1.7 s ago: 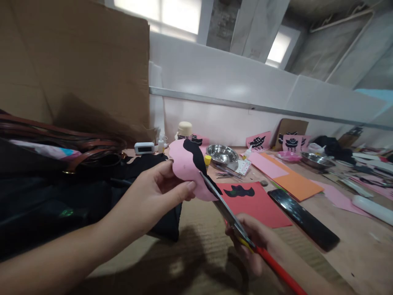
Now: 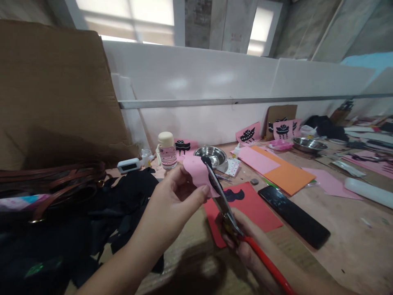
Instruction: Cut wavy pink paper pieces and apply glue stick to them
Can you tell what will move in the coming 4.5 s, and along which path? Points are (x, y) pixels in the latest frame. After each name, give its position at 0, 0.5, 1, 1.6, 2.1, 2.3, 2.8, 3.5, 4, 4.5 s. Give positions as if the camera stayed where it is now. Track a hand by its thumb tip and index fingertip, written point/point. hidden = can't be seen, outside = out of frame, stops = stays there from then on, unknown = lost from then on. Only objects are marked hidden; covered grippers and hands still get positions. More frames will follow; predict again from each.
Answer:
left hand: (212, 186)/(209, 174) (212, 186)/(206, 173) (212, 189)/(204, 177) (212, 188)/(203, 180) (212, 188)/(205, 178) (211, 188)/(203, 180) (209, 189)/(198, 184) (212, 189)/(206, 179) (211, 187)/(206, 180) (204, 191)/(207, 178)

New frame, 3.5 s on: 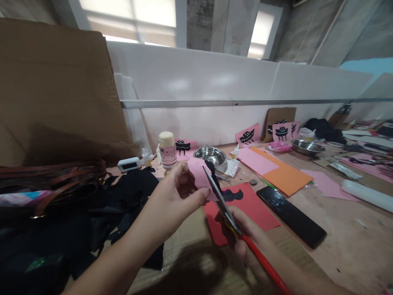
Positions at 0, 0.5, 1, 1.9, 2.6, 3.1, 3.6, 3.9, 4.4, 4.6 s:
wavy pink paper piece with black strip: (203, 176) (204, 174) (196, 167) (198, 174) stops
right hand: (234, 241)/(215, 224) (237, 245)/(216, 228) (240, 244)/(216, 224) (239, 245)/(216, 228) (235, 246)/(215, 228) (223, 244)/(213, 227) (237, 254)/(217, 228) (238, 255)/(217, 229) (240, 249)/(214, 230) (242, 250)/(214, 227)

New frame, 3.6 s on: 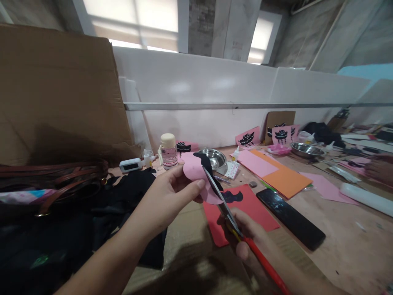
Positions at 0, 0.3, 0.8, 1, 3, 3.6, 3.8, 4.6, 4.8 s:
left hand: (210, 180)/(209, 175) (208, 182)/(208, 174) (211, 186)/(208, 175) (211, 185)/(209, 173) (212, 188)/(209, 175) (212, 186)/(210, 176) (210, 181)/(209, 176) stops

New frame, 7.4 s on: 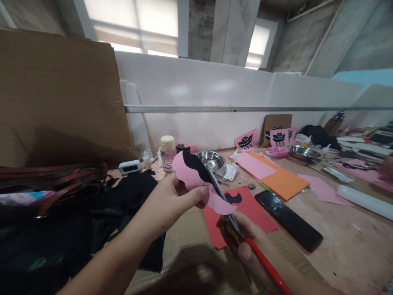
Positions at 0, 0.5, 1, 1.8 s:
left hand: (211, 189)/(209, 191) (212, 189)/(208, 183) (212, 184)/(208, 181) (208, 180)/(204, 176)

